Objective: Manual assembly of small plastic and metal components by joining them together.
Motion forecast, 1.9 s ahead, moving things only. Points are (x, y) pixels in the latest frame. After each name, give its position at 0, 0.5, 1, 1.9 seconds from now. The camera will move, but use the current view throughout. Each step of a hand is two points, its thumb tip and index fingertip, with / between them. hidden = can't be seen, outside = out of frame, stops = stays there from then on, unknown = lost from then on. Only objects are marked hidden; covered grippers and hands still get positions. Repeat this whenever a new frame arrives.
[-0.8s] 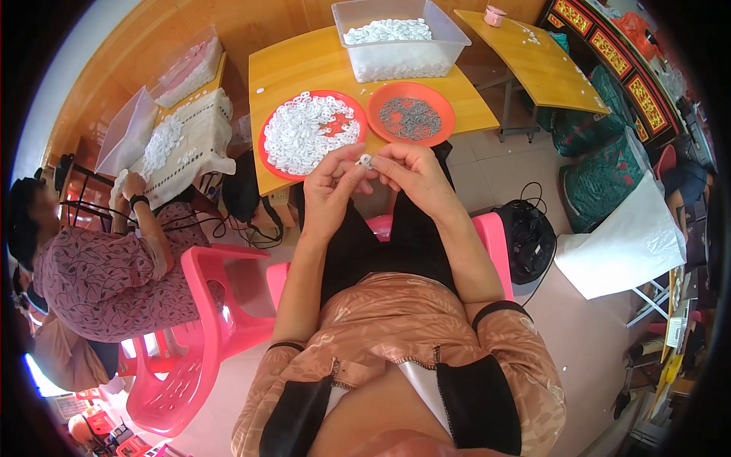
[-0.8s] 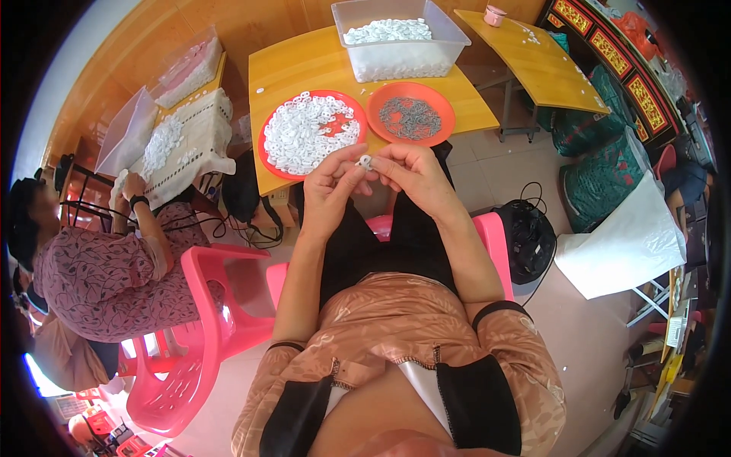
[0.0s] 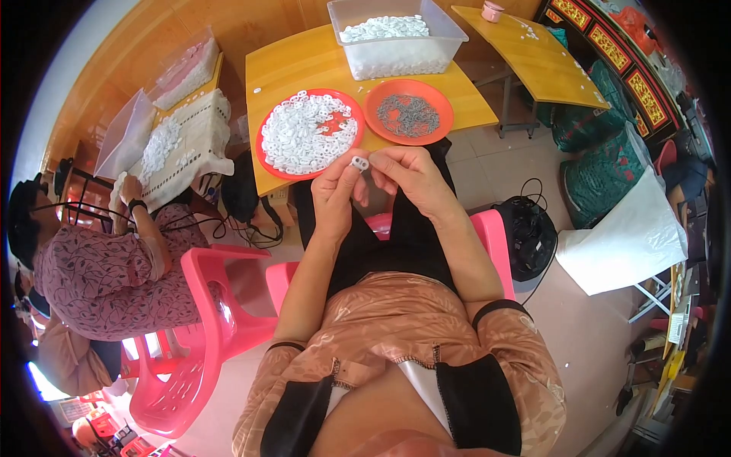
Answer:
right hand: (377, 159)/(369, 171) (374, 163)/(367, 177) (376, 164)/(369, 173) (365, 173)/(374, 165)

